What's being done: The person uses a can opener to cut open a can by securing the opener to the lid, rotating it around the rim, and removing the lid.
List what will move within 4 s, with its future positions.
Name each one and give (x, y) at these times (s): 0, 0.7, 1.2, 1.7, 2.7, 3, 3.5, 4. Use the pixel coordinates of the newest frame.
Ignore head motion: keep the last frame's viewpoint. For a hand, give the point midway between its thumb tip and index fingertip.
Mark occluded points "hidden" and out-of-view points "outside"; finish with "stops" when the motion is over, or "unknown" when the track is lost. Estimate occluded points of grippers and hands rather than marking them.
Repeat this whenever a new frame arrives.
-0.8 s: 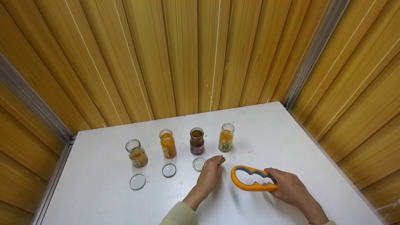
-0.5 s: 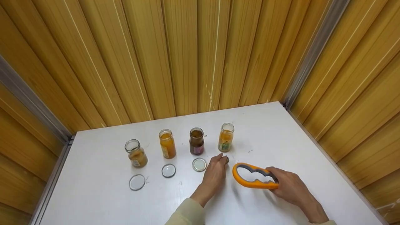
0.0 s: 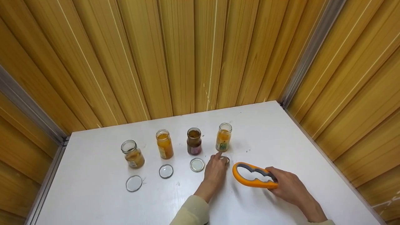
orange and gray jar opener: (256, 176) (254, 175) (255, 174) (259, 168) (267, 152) (269, 150) (271, 151) hidden
left hand: (229, 164) (231, 165) (231, 165) (230, 161) (196, 174) (169, 187) (119, 198) unknown
right hand: (268, 183) (267, 183) (267, 182) (272, 177) (279, 165) (281, 164) (283, 166) unknown

